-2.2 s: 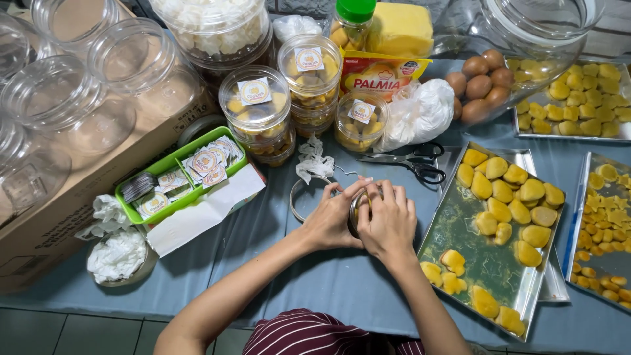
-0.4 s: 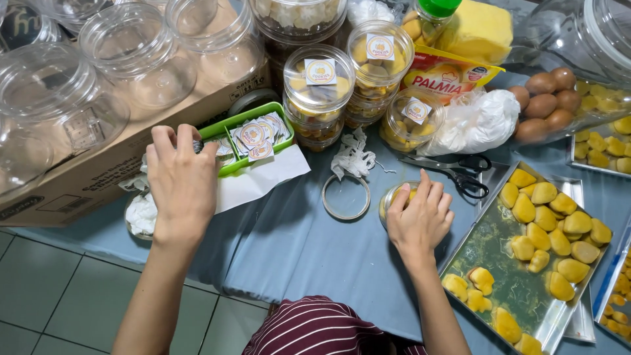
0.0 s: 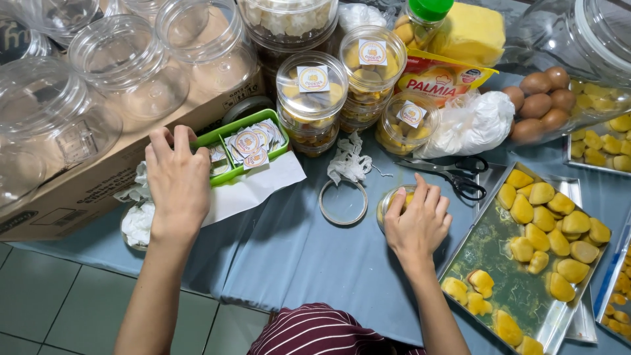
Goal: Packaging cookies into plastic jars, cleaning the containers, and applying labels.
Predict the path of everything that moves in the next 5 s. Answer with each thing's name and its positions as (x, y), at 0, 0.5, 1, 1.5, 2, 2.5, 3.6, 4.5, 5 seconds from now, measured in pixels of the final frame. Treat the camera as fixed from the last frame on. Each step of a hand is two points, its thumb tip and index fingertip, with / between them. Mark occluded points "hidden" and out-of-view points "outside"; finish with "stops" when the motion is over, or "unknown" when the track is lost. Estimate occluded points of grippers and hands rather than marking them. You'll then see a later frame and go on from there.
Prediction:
square white cookie label: hidden (222, 177) (409, 215) (406, 218) (409, 209) stops
roll of clear tape: (343, 201) (343, 201) (343, 201) (343, 201) (343, 201) (343, 201) (347, 210) (378, 185) (379, 191)
left hand: (198, 159)/(202, 163) (233, 180)/(232, 182) (400, 216)/(396, 214) (408, 254)/(409, 221) (402, 243)/(408, 211) (387, 281)/(411, 224) (360, 238)/(363, 173) (388, 212)/(400, 190) (387, 219)/(404, 198)
right hand: (402, 193)/(416, 178) (402, 193)/(420, 177) (456, 232)/(454, 207) (473, 235)/(463, 214) (472, 233)/(456, 216) (423, 245)/(424, 212) (441, 232)/(427, 223) unknown

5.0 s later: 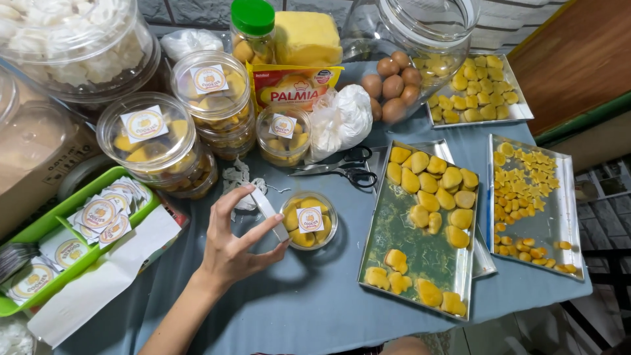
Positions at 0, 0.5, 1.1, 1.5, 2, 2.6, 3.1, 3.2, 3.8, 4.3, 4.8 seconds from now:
roll of clear tape: (266, 214) (268, 220) (273, 231) (278, 235) (279, 239) (281, 238) (284, 240) (283, 240) (285, 245) (277, 270) (277, 282)
left hand: (285, 239)/(284, 217) (289, 241)/(270, 214) (288, 240)/(267, 224) (288, 238)/(273, 225) (288, 238)/(277, 227) (289, 238)/(280, 228) (287, 238)/(280, 229) (286, 239)/(281, 231) (296, 269)/(286, 239) (294, 299)/(280, 244) (291, 309)/(285, 258)

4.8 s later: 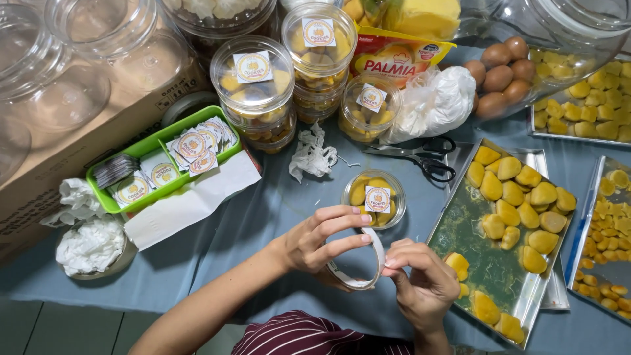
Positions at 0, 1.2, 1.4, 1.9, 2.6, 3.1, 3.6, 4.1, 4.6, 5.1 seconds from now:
roll of clear tape: (354, 257) (368, 292) (370, 295) (386, 285) (374, 262) (366, 260) (378, 279) (373, 288) (370, 292) (370, 296)
left hand: (360, 287)/(366, 236) (382, 337)/(382, 270) (379, 333)/(384, 273) (391, 323)/(405, 281) (383, 290)/(398, 255) (383, 294)/(377, 232) (389, 306)/(390, 252) (387, 300)/(372, 263) (384, 305)/(405, 241) (383, 315)/(409, 256)
right hand: (384, 269)/(388, 265) (401, 314)/(406, 308) (398, 316)/(413, 299) (426, 297)/(417, 296) (409, 278)/(403, 279) (406, 296)/(407, 291) (420, 244)/(412, 248) (414, 254)/(407, 250) (408, 241)/(406, 240) (403, 254)/(402, 234)

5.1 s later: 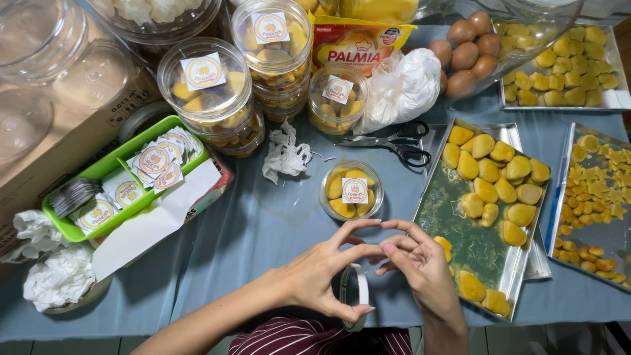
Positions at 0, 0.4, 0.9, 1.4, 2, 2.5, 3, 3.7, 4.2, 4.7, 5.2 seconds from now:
roll of clear tape: (354, 294) (355, 294) (346, 275) (334, 278) (337, 294) (336, 296) (338, 296) (338, 292) (351, 280) (358, 272) (326, 224)
black-handled scissors: (392, 143) (392, 143) (394, 144) (467, 204) (408, 278) (401, 278) (403, 281) (411, 288) (444, 159) (417, 138) (417, 138)
left hand: (368, 311)/(389, 249) (368, 312)/(394, 265) (358, 284)/(370, 225) (353, 284)/(366, 221) (356, 300)/(381, 238) (356, 306)/(383, 243) (357, 306)/(384, 244) (355, 305)/(384, 240) (364, 296)/(383, 231) (370, 294)/(383, 229) (349, 240)/(364, 208)
right hand: (385, 246)/(383, 226) (385, 252)/(379, 229) (412, 159)/(412, 129) (459, 238)/(486, 219) (421, 323)/(449, 297) (412, 320)/(441, 289) (415, 320)/(446, 292) (426, 323)/(452, 301) (465, 182)/(471, 146) (428, 162)/(417, 159) (378, 231)/(379, 234)

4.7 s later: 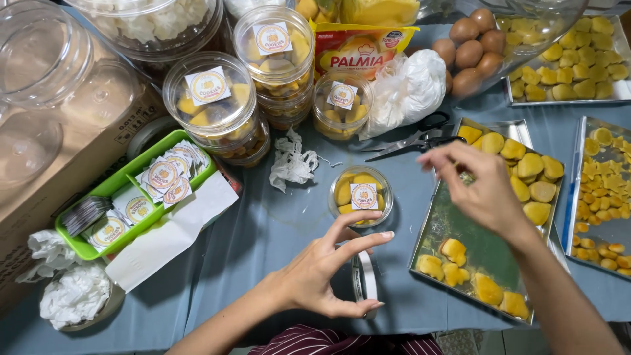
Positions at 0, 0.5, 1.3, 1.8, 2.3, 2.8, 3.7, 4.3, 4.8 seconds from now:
roll of clear tape: (365, 283) (331, 233) (282, 217) (278, 220) (273, 224) stops
short strip of clear tape: (383, 229) (378, 225) (391, 227) (404, 236) (373, 245) (375, 228) (369, 189) (367, 195) (366, 194)
left hand: (378, 304)/(388, 237) (354, 248)/(369, 216) (309, 212)/(322, 194) (328, 202)/(323, 194) (369, 252)/(363, 241) (360, 234)/(364, 225) (354, 192)/(359, 185) (354, 198)/(344, 179) (354, 197)/(340, 179)
right hand: (432, 165)/(421, 162) (383, 238)/(385, 241) (397, 227)/(398, 229) (407, 238)/(415, 240) (375, 247)/(383, 243) (384, 231)/(384, 233) (382, 195)/(374, 192) (380, 201)/(376, 173) (380, 197)/(377, 171)

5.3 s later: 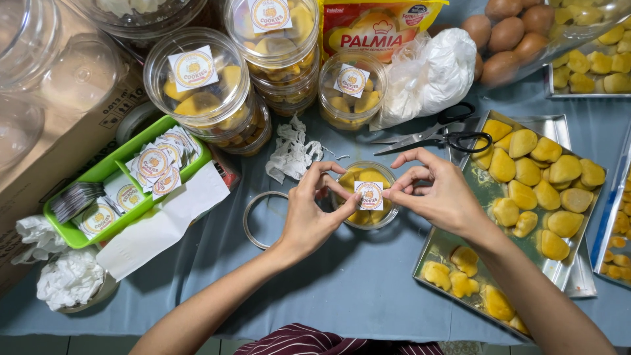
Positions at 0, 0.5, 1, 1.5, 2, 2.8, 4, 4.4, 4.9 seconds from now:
left hand: (359, 199)/(344, 176) (358, 197)/(344, 172) (358, 197)/(344, 171) (355, 196)/(340, 171) (337, 189)/(323, 168) (378, 235)/(377, 207) (363, 232)/(377, 206) stops
right hand: (390, 199)/(390, 170) (387, 198)/(390, 172) (382, 200)/(389, 174) (381, 198)/(385, 171) (381, 198)/(385, 172) (407, 185)/(402, 170) (407, 230)/(379, 197) (407, 242)/(379, 203) (405, 240)/(380, 202)

